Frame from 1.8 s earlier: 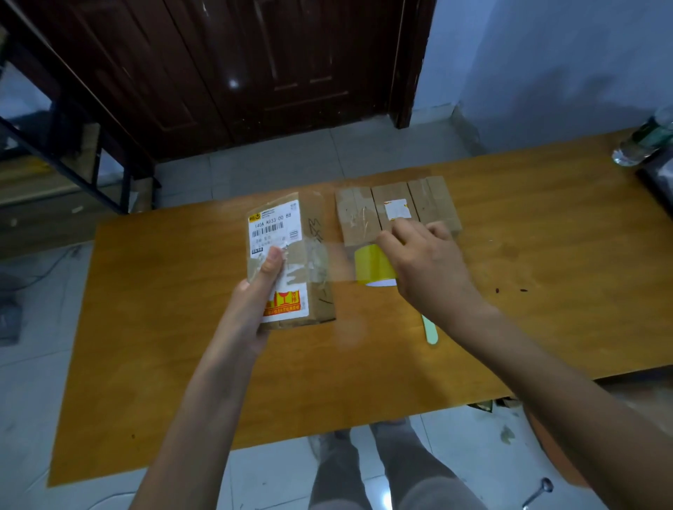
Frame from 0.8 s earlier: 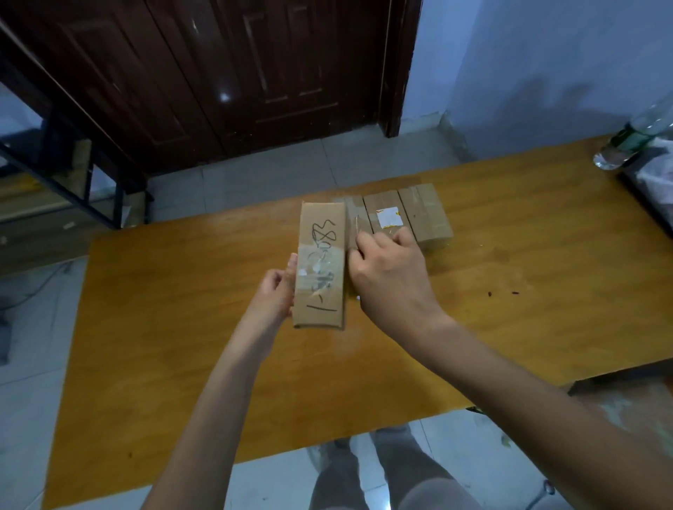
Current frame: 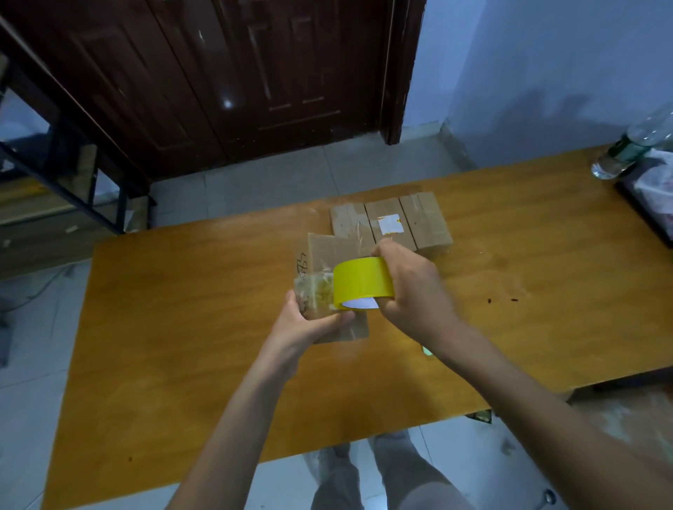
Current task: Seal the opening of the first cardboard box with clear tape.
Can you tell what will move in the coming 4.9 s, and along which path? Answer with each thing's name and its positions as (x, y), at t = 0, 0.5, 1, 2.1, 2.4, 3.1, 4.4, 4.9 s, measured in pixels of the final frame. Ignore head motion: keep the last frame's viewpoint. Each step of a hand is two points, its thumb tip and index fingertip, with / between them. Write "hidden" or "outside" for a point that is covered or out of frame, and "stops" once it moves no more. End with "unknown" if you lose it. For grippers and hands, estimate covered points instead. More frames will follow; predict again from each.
cardboard box with barcode shipping label: (328, 287) (298, 281) (302, 275) (307, 269) (295, 257) (286, 256) (287, 275) (299, 311)
yellowish roll of clear tape: (363, 282) (386, 278) (364, 287) (359, 265) (380, 269) (358, 270) (376, 279) (363, 286)
left hand: (352, 317)/(322, 293) (307, 312)/(291, 298) (305, 316)/(312, 291) (312, 277)/(334, 277) (295, 270)/(316, 259) (261, 260)/(307, 252) (255, 283)/(298, 269) unknown
right hand: (383, 293)/(374, 266) (412, 301)/(403, 276) (372, 299)/(373, 270) (379, 274)/(367, 247) (411, 255)/(390, 249) (377, 280)/(368, 251) (413, 279)/(393, 266) (378, 292)/(376, 266)

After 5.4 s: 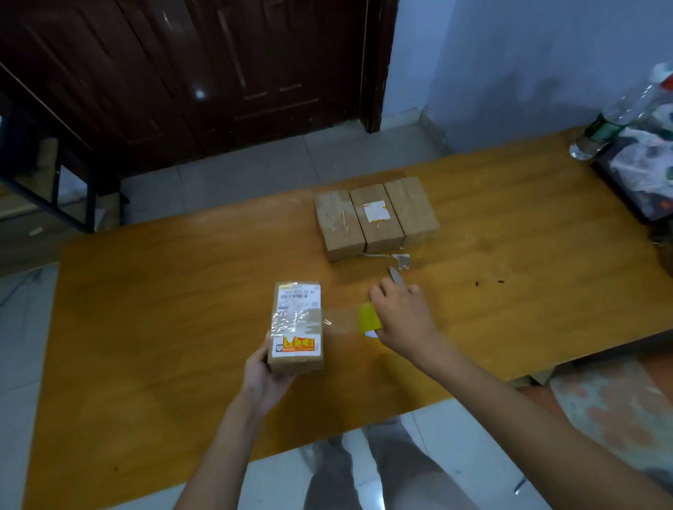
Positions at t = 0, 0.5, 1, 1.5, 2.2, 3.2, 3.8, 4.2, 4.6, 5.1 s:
cardboard box with barcode shipping label: (297, 326) (303, 336) (286, 303) (284, 255) (278, 237) (256, 244) hidden hidden hidden (294, 330)
yellowish roll of clear tape: (374, 319) (369, 333) (361, 296) (358, 252) (344, 262) (377, 214) (373, 252) (371, 272) (369, 289) (372, 322)
left hand: (271, 334)/(294, 328) (280, 330)/(252, 323) (320, 330)/(263, 298) (301, 282)/(264, 247) (278, 267)/(289, 239) (215, 259)/(255, 241) unknown
right hand: (378, 327)/(376, 303) (377, 343)/(370, 317) (380, 305)/(371, 282) (397, 246)/(373, 227) (329, 259)/(345, 240) (416, 213)/(405, 191) unknown

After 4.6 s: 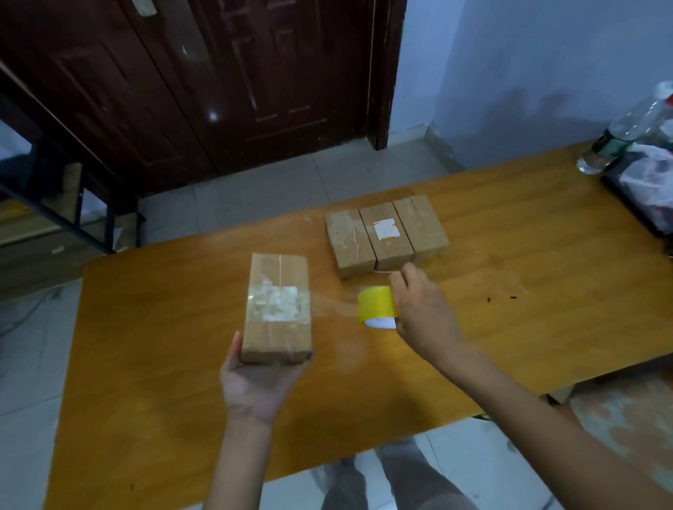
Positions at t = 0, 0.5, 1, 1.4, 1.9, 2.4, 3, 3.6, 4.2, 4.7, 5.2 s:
cardboard box with barcode shipping label: hidden (307, 348) (307, 351) (281, 349) (269, 350) (262, 354) (253, 361) stops
yellowish roll of clear tape: (381, 307) (383, 339) (384, 343) (367, 326) (376, 324) (388, 320) (385, 323) (364, 327) stops
knife with pale green handle: (411, 310) (411, 310) (411, 310) (411, 310) (411, 310) (411, 310) (411, 310) (417, 323) (273, 379) (273, 375) (279, 373)
right hand: (414, 306)/(399, 291) (405, 340)/(394, 327) (395, 360)/(391, 334) (395, 328)/(378, 314) (406, 329)/(384, 306) (413, 325)/(400, 307) (410, 326)/(393, 300) (429, 331)/(432, 341) (289, 389)/(296, 392) (282, 389)/(290, 387) (293, 396)/(299, 385)

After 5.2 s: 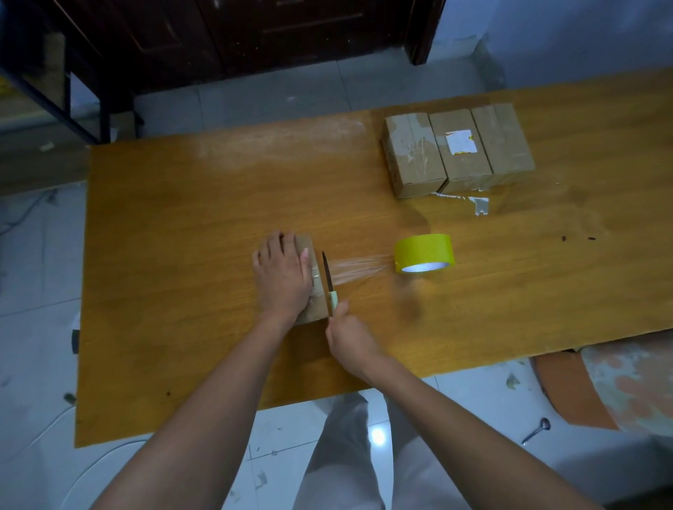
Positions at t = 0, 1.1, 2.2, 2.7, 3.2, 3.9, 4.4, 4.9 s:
cardboard box with barcode shipping label: (297, 280) (296, 281) (285, 269) (387, 229) (446, 187) (477, 167) (470, 168) (417, 191)
knife with pale green handle: (332, 293) (330, 306) (483, 255) stops
left hand: (302, 250)/(289, 238) (300, 250)/(282, 240) (322, 292)/(259, 258) (408, 261)/(353, 214) (432, 210)/(406, 170) (454, 157)/(450, 160) (460, 157)/(436, 166) (398, 179)/(388, 188)
right hand: (338, 320)/(342, 310) (334, 332)/(337, 325) (478, 252)/(485, 243) (403, 214)/(389, 228) (443, 179)/(445, 180) (509, 147)/(514, 187) (478, 155)/(476, 179) (432, 176)/(423, 193)

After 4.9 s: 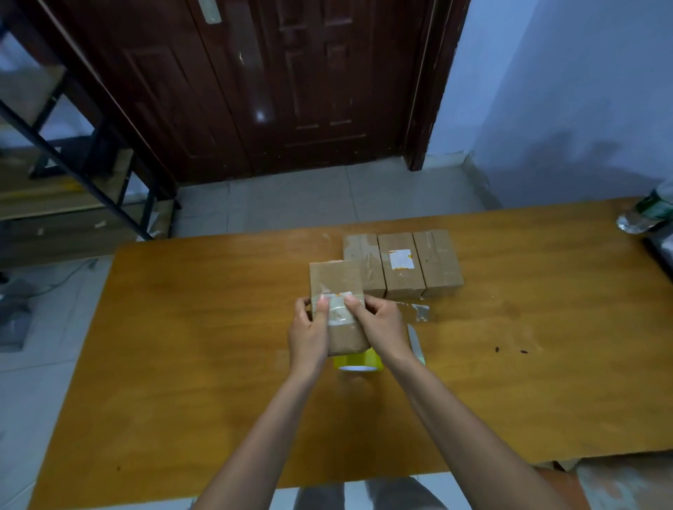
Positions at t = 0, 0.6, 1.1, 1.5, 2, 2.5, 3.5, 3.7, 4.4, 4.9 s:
cardboard box with barcode shipping label: (339, 307) (320, 296) (320, 298) (332, 298) (328, 299) (344, 299) (367, 302) (349, 295) (51, 382) outside
left hand: (323, 297)/(320, 302) (310, 288)/(306, 292) (291, 289)/(304, 285) (307, 289)/(321, 288) (325, 295)/(320, 297) (332, 289)/(339, 286) (356, 305)/(351, 300) (329, 302)/(319, 296) (3, 391)/(28, 374) outside
right hand: (346, 298)/(344, 308) (323, 289)/(331, 296) (346, 285)/(334, 316) (348, 293)/(337, 308) (333, 315)/(351, 285) (353, 285)/(353, 291) (382, 305)/(387, 277) (366, 295)/(371, 276) (84, 381)/(121, 348) outside/(33, 304)

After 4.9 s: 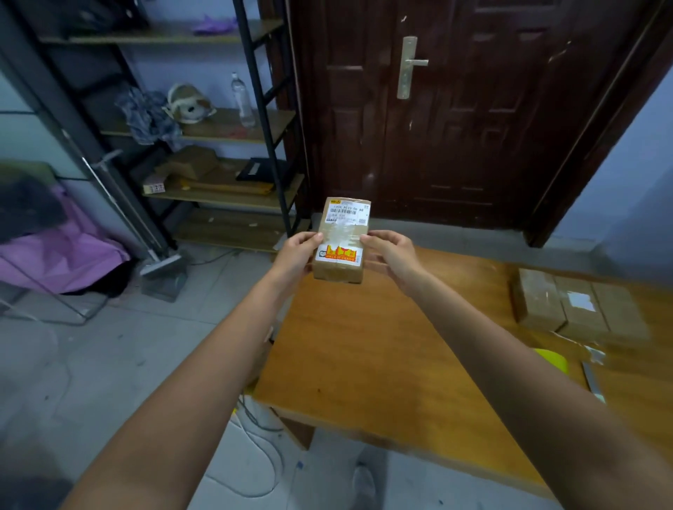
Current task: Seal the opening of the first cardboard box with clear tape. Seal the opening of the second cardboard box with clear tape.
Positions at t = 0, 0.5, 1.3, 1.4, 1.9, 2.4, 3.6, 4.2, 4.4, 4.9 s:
cardboard box with barcode shipping label: (342, 239) (330, 228) (332, 252) stops
plain cardboard box with old tape strips: (537, 300) (537, 300) (537, 300) (537, 300) (537, 300) (537, 300) (537, 300) (535, 299) (534, 299) (524, 285)
left hand: (322, 236)/(323, 237) (315, 225)/(314, 229) (318, 255)/(319, 254) (318, 255)/(319, 254) (318, 227)/(321, 226) (377, 218)/(378, 217) (540, 277)/(534, 277) (525, 296)/(498, 303) (530, 299)/(509, 303) (525, 287)/(507, 284)
right hand: (361, 239)/(365, 237) (342, 227)/(347, 226) (343, 252)/(346, 253) (343, 252)/(345, 252) (355, 227)/(362, 234) (423, 233)/(432, 236) (613, 285)/(608, 285) (565, 301)/(558, 300) (567, 306)/(560, 306) (566, 293)/(563, 285)

